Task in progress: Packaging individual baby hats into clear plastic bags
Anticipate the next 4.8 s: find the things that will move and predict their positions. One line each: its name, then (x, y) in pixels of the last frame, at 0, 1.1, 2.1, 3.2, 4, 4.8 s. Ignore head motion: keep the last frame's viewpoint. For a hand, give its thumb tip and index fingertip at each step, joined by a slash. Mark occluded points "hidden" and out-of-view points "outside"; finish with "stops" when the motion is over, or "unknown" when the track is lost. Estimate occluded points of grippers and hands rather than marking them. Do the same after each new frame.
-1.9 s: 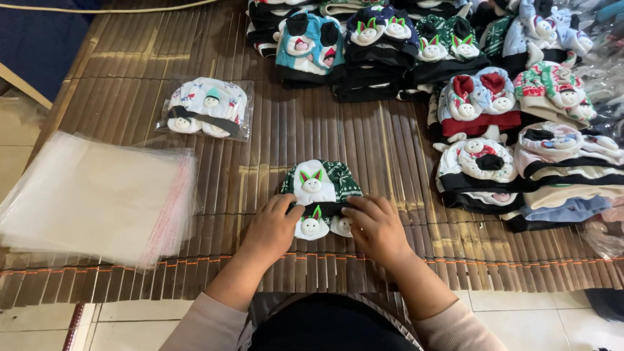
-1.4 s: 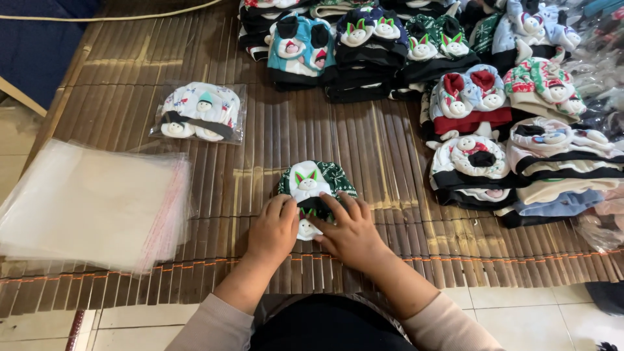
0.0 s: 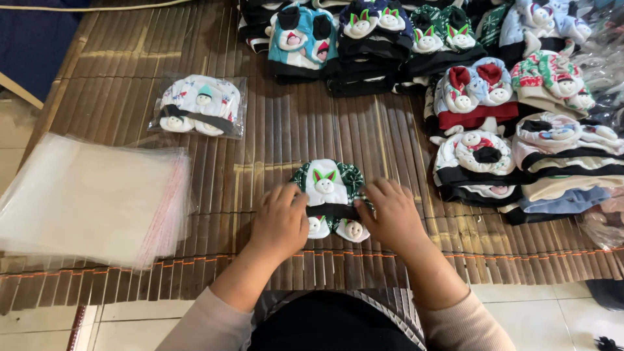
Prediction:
green and white baby hat with matching booties: (329, 193) (330, 194) (327, 195) (342, 188) (361, 194) (409, 196)
clear plastic bag: hidden hidden hidden (85, 206) (87, 199) (290, 164)
left hand: (304, 211)/(308, 199) (300, 189)/(284, 172) (307, 197)/(287, 185) (181, 205)/(170, 190) (123, 205)/(122, 195) (322, 211)/(325, 212)
right hand: (356, 203)/(364, 195) (361, 186)/(375, 172) (350, 203)/(365, 191) (354, 199)/(360, 176) (372, 202)/(377, 179) (420, 210)/(432, 187)

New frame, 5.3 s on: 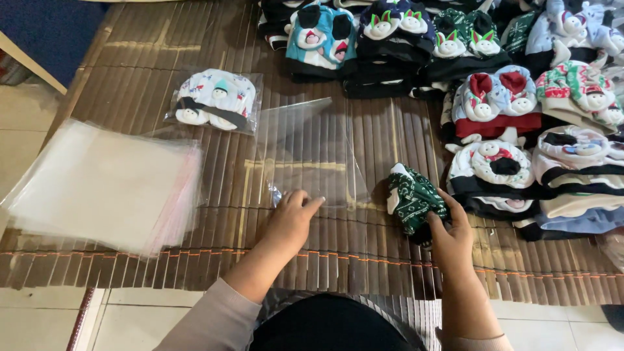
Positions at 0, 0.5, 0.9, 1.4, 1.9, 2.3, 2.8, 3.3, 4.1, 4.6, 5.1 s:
green and white baby hat with matching booties: (416, 202) (366, 209) (353, 222) (362, 211) (355, 199) (365, 199) (356, 193) (362, 197) (351, 187) (351, 194) (347, 189)
clear plastic bag: (310, 161) (308, 153) (315, 156) (311, 160) (318, 160) (319, 155) (315, 162) (325, 161) (353, 199) (347, 205) (345, 201)
left hand: (313, 209)/(322, 203) (310, 200)/(308, 200) (313, 198)/(312, 193) (327, 204)/(330, 199) (336, 209)/(339, 202) (349, 221)/(356, 217) (339, 218)/(341, 213) (361, 242)/(361, 243) (368, 261)/(363, 257) (359, 299)/(369, 244) (365, 236)/(360, 199)
right hand: (433, 215)/(442, 191) (384, 229)/(391, 199) (375, 232)/(369, 204) (374, 217)/(394, 201) (354, 220)/(372, 212) (371, 214)/(398, 214) (348, 223)/(373, 221) (378, 213)/(396, 215) (342, 220)/(365, 198) (353, 242)/(353, 217) (347, 235)/(338, 212)

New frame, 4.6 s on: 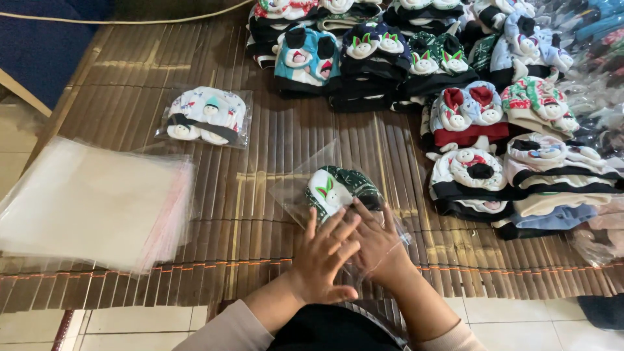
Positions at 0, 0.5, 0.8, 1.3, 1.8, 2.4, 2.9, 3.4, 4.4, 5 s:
green and white baby hat with matching booties: (342, 197) (338, 192) (340, 195) (340, 195) (340, 195) (340, 193) (352, 201) (343, 161) (333, 186) (333, 186)
clear plastic bag: (339, 207) (336, 204) (341, 207) (341, 207) (343, 204) (341, 207) (351, 198) (344, 169) (334, 211) (334, 211)
left hand: (353, 297)/(362, 244) (357, 238)/(351, 202) (344, 229)/(344, 195) (331, 210)/(320, 180) (309, 220)/(283, 196) (304, 243)/(312, 205) (302, 193)/(312, 178) (295, 177)/(307, 168) (331, 180)/(329, 152) (329, 174)/(322, 150)
right hand: (345, 244)/(344, 219) (339, 238)/(330, 215) (346, 252)/(341, 225) (401, 215)/(395, 210) (384, 201)/(388, 185) (387, 238)/(385, 204) (408, 199)/(407, 190) (404, 178)/(401, 170) (336, 180)/(339, 157) (341, 181)/(346, 155)

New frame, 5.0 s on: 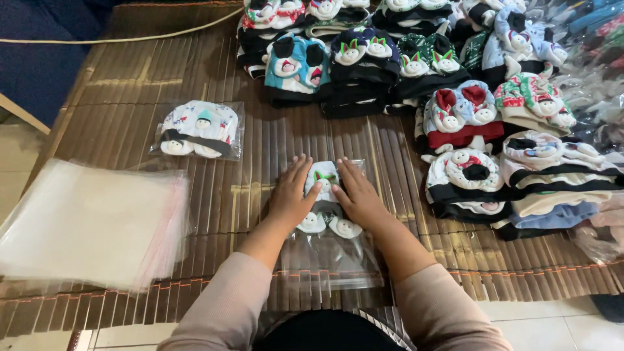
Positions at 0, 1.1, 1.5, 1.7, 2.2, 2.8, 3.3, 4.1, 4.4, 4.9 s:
green and white baby hat with matching booties: (327, 195) (329, 200) (332, 197) (329, 199) (326, 203) (326, 203) (326, 203) (326, 203) (320, 212) (220, 118)
clear plastic bag: (329, 222) (331, 224) (332, 200) (329, 203) (326, 205) (326, 205) (326, 205) (326, 205) (321, 213) (220, 118)
left hand: (320, 182)/(312, 158) (288, 238)/(283, 229) (284, 221)/(287, 204) (287, 236)/(291, 228) (279, 220)/(273, 199) (323, 200)/(321, 174) (323, 200)/(322, 174) (291, 224)/(267, 218) (292, 217)/(279, 207) (179, 121)/(177, 102)
right hand: (332, 188)/(337, 161) (377, 244)/(376, 236) (384, 224)/(388, 216) (379, 238)/(383, 231) (388, 219)/(390, 201) (329, 200)/(328, 175) (328, 200)/(329, 176) (318, 252)/(313, 207) (313, 257)/(308, 219) (342, 255)/(343, 216)

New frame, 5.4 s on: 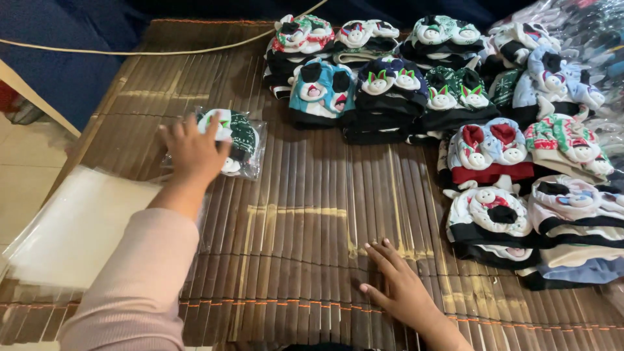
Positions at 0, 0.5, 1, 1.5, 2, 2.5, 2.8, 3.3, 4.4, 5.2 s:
turquoise baby hat with white ears: (323, 94) (323, 94) (323, 94) (323, 93) (327, 88) (340, 182) (342, 239) (332, 238) (336, 236) (343, 228)
turquoise baby bootie: (339, 91) (339, 91) (339, 91) (339, 91) (344, 88) (346, 175) (348, 234) (347, 236) (405, 260) (360, 257)
turquoise baby bootie: (311, 83) (311, 83) (311, 83) (317, 82) (323, 74) (314, 168) (322, 226) (313, 229) (310, 227) (316, 218)
left hand: (230, 137)/(216, 111) (256, 161)/(248, 130) (306, 88)/(285, 91) (317, 82)/(284, 86) (336, 98)/(320, 74) (323, 183)/(327, 172) (334, 240)/(318, 221) (324, 255)/(298, 221) (323, 261)/(336, 243) (341, 239)/(341, 223)
right hand: (363, 288)/(367, 249) (363, 288)/(365, 249) (360, 290)/(361, 252) (359, 290)/(363, 253) (360, 289)/(364, 251) (361, 289)/(367, 252) (373, 272)/(388, 243) (347, 270)/(340, 241) (409, 265)/(414, 250) (358, 262)/(355, 251)

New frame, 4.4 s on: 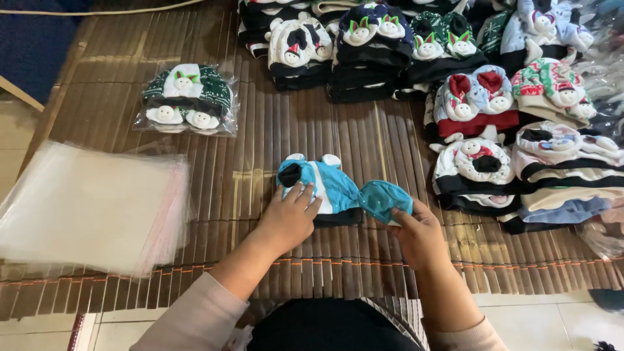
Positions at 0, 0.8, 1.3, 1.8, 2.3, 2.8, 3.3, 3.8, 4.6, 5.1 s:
turquoise baby bootie: (385, 202) (340, 200) (342, 209) (344, 211) stops
turquoise baby bootie: (293, 182) (298, 171) (299, 183) (299, 179) (362, 184) (324, 201) (311, 208) (302, 216) stops
left hand: (308, 215)/(320, 197) (324, 189)/(323, 175) (305, 212)/(303, 193) (300, 209)/(297, 201) (314, 218)/(309, 208) (302, 193)/(306, 184) (305, 195)/(311, 186) (289, 208)/(307, 187) (288, 212)/(302, 205) (284, 210)/(291, 206)
right hand: (390, 209)/(395, 195) (341, 211)/(338, 201) (331, 211)/(325, 205) (302, 194)/(304, 192) (390, 183)/(388, 167) (329, 224)/(321, 210) (308, 220)/(301, 212) (321, 228)/(310, 218) (355, 205)/(346, 188) (368, 204)/(358, 200)

